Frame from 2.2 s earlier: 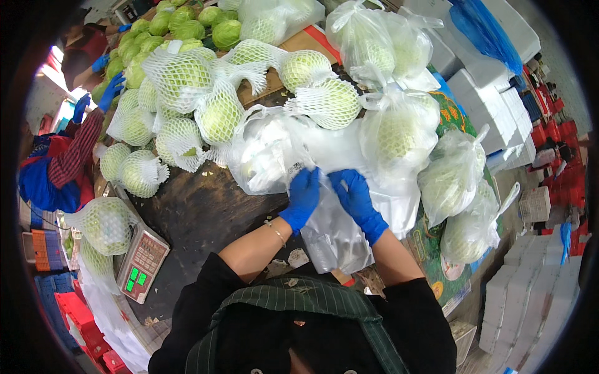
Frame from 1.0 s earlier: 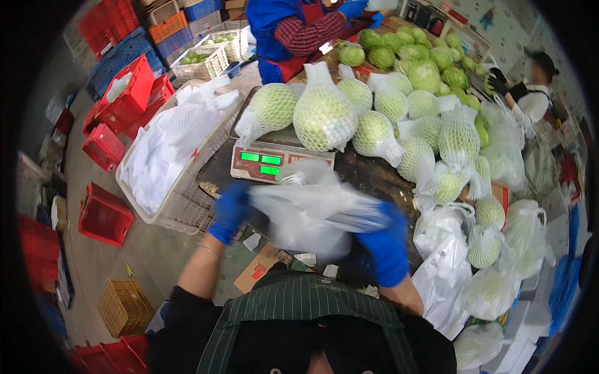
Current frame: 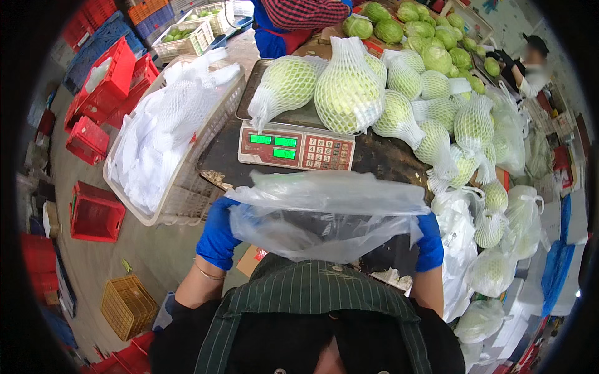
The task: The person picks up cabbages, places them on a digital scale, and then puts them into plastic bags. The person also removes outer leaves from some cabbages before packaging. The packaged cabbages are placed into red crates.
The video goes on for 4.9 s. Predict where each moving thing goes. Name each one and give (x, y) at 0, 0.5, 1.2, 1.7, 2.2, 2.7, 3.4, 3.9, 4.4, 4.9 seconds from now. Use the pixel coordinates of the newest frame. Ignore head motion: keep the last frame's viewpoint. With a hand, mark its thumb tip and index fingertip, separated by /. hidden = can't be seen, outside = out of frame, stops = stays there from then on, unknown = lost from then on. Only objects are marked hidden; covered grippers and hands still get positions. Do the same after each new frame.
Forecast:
translucent plastic bag: (326, 217) (302, 193) (315, 158) (314, 167) (354, 218) (392, 248) (345, 225) (359, 218) (366, 212) (371, 237)
cabbage in foam net: (286, 84) (286, 84) (291, 81) (286, 114) (362, 207) hidden hidden hidden hidden hidden
large cabbage in foam net: (348, 95) (348, 95) (349, 94) (358, 132) (433, 226) hidden hidden hidden hidden hidden
left hand: (245, 208)/(257, 199) (189, 145)/(205, 133) (273, 70)/(281, 80) (230, 111)/(236, 102) (229, 127)/(249, 111) (432, 315)/(490, 231) (403, 206)/(405, 207) (354, 167)/(363, 142) (361, 143)/(368, 144) (482, 170)/(486, 144)
right hand: (420, 209)/(416, 201) (388, 209)/(385, 196) (389, 115)/(370, 112) (419, 170)/(411, 151) (493, 248)/(493, 231) (449, 304)/(447, 267) (387, 226)/(394, 193) (446, 248)/(428, 236) (394, 270)/(381, 255) (402, 237)/(401, 230)

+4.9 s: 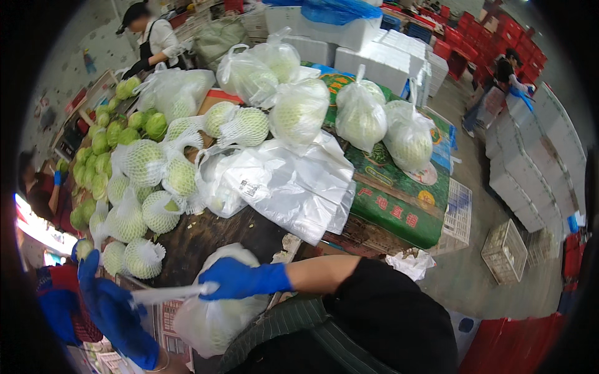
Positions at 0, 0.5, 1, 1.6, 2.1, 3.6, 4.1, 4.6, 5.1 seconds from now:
translucent plastic bag: (220, 309) (371, 157) (373, 156) (173, 202) stops
cabbage in foam net: (128, 223) (128, 223) (128, 223) (128, 223) (128, 223) (129, 231) (173, 248) (168, 267) (162, 235)
left hand: (107, 287)/(98, 260) (177, 256)/(177, 241) (195, 265)/(196, 253) (214, 283)/(215, 276) (210, 274)/(214, 271) (189, 310)/(189, 302) (155, 284)/(146, 276) (183, 275)/(175, 276) (193, 256)/(170, 242)
right hand: (203, 299)/(205, 289) (404, 153)/(404, 155) (413, 138)/(422, 135) (259, 93)/(264, 65) (257, 76)/(271, 55) (131, 264)/(119, 252) (186, 235)/(183, 227) (178, 259)/(169, 245) (184, 249)/(175, 232)

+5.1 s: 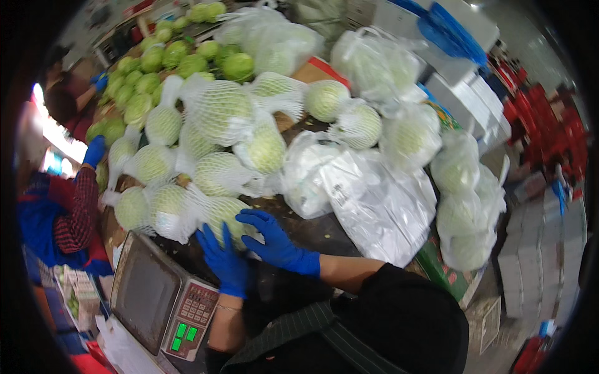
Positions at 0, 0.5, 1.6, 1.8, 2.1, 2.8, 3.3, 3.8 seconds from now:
translucent plastic bag: (465, 229) (465, 229) (511, 246) (513, 221) (487, 201) (482, 311) outside hidden
cabbage in foam net: (225, 220) (232, 227) (339, 204) (339, 204) hidden hidden hidden hidden
tied bag of cabbages: (410, 137) (410, 137) (415, 140) (432, 135) (418, 128) (471, 247) (482, 334) hidden
tied bag of cabbages: (456, 162) (456, 162) (456, 162) (456, 162) (430, 163) hidden hidden hidden
tied bag of cabbages: (489, 194) (489, 194) (489, 194) (489, 194) (498, 227) (505, 297) outside hidden
left hand: (245, 245)/(225, 225) (234, 246)/(212, 226) (416, 103)/(413, 96) (455, 132)/(447, 120) (434, 138)/(424, 123) (455, 147)/(448, 153) (503, 308)/(505, 300) unknown
right hand: (244, 241)/(240, 218) (377, 263)/(382, 248) (525, 242)/(524, 237) (519, 203)/(515, 204) (470, 174)/(474, 170) (496, 314)/(498, 309) outside unknown

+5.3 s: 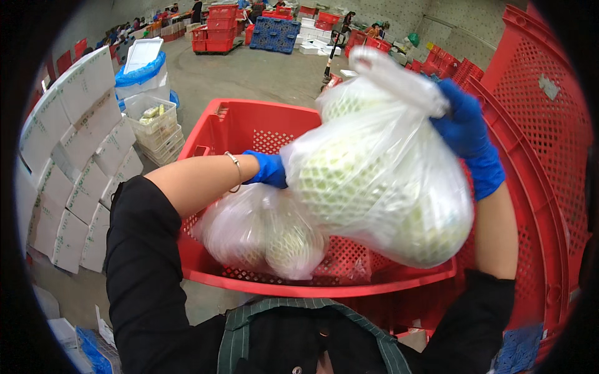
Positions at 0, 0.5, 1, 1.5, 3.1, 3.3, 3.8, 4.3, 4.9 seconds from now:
translucent plastic bag: (379, 182) (346, 230) (353, 250) (344, 238) hidden hidden hidden hidden hidden
tied bag of cabbages: (262, 234) (265, 247) (274, 269) (264, 255) hidden hidden hidden hidden hidden
tied bag of cabbages: (360, 103) (338, 173) (342, 180) (340, 177) hidden hidden hidden hidden hidden
left hand: (294, 187)/(309, 177) (275, 207)/(281, 187) (296, 271)/(304, 261) (299, 249)/(302, 234) outside outside outside unknown
right hand: (431, 118)/(435, 89) (377, 216)/(369, 205) (324, 227)/(318, 218) (329, 173)/(331, 166) (253, 232)/(221, 214) outside outside outside unknown

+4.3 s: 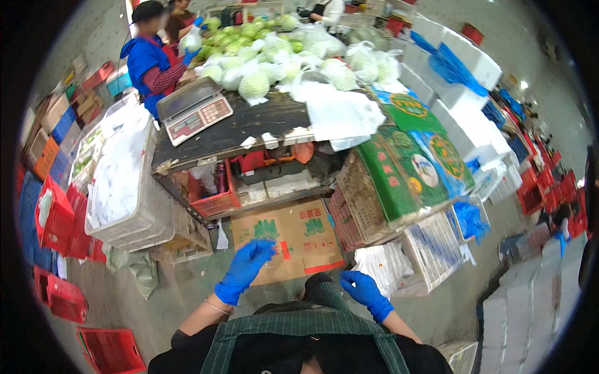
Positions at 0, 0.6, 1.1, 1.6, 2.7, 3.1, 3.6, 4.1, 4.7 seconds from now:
cabbage in long foam net: (191, 42) (191, 42) (191, 42) (191, 42) (179, 87) (176, 85) (176, 93) stops
cabbage in foam net: hidden (233, 77) (233, 77) (233, 77) (233, 77) (234, 80) (236, 71) (227, 64) (239, 69)
left hand: (269, 252)/(273, 244) (268, 57)/(272, 35) (264, 49)/(280, 34) (276, 75)/(280, 64) (165, 93)/(165, 94) (171, 87)/(164, 85) (237, 71)/(226, 76) (229, 72)/(219, 72) (264, 53)/(260, 55)
right hand: (340, 282)/(341, 274) (264, 165)/(261, 163) (274, 137)/(270, 140) (286, 117)/(282, 117) (185, 97)/(193, 87) (231, 70)/(240, 68) (242, 64)/(244, 67) (233, 60)/(239, 63) (287, 50)/(288, 54)

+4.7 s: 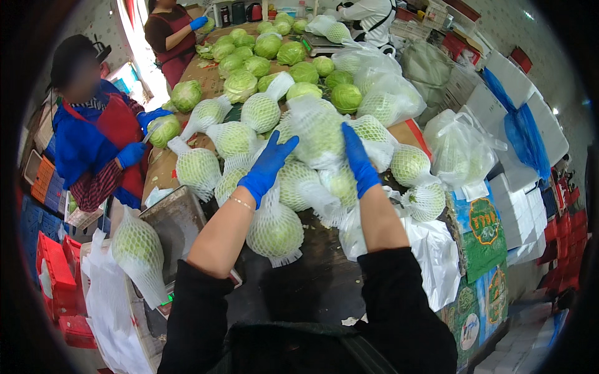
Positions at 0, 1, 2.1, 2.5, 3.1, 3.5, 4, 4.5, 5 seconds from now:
large cabbage in foam net: (316, 133) (250, 136) (275, 82) (278, 104) (304, 145) (308, 137) (314, 103) (309, 112) (314, 112)
left hand: (294, 144)/(284, 135) (242, 158)/(233, 151) (232, 93)/(246, 82) (258, 117)/(243, 101) (293, 179)/(289, 162) (292, 239)/(291, 222) (256, 273)/(254, 259) (259, 272)/(258, 261) (245, 277)/(245, 268)
right hand: (341, 126)/(339, 125) (317, 157)/(316, 144) (305, 116)/(306, 93) (298, 103)/(314, 89) (327, 156)/(336, 139) (300, 178)/(295, 149) (316, 93)/(325, 82) (313, 109)/(322, 95) (249, 108)/(273, 97)

